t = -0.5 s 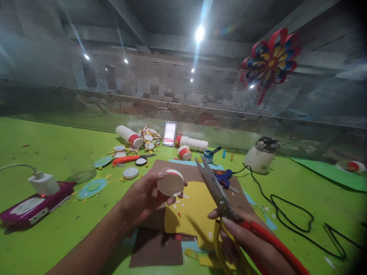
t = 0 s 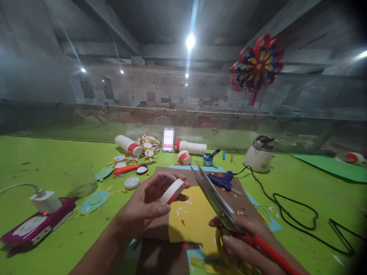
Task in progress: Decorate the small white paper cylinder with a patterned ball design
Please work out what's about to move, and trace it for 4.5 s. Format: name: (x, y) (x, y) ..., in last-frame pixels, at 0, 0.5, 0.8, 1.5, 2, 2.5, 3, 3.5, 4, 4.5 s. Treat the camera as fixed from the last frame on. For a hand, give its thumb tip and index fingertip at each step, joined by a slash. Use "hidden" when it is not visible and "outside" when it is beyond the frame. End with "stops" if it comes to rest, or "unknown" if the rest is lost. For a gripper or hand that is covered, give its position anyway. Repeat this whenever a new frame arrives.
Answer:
short white and red paper cylinder: (173, 192) (172, 186) (173, 185) (171, 181) (174, 184) (176, 186) stops
large scissors with red and yellow handles: (229, 222) (220, 231) (218, 228) (213, 226) (215, 226) stops
left hand: (171, 210)/(177, 181) (179, 200)/(175, 175) (181, 195)/(178, 171) (176, 188)/(173, 166) (174, 192)/(180, 167) (178, 192)/(181, 168) stops
right hand: (226, 234)/(214, 223) (214, 243)/(206, 228) (216, 238)/(209, 221) (222, 241)/(211, 217) (233, 242)/(213, 214) (235, 241)/(217, 213) (235, 239)/(218, 212) (233, 237)/(217, 212) (236, 240)/(216, 212) (234, 242)/(216, 214)

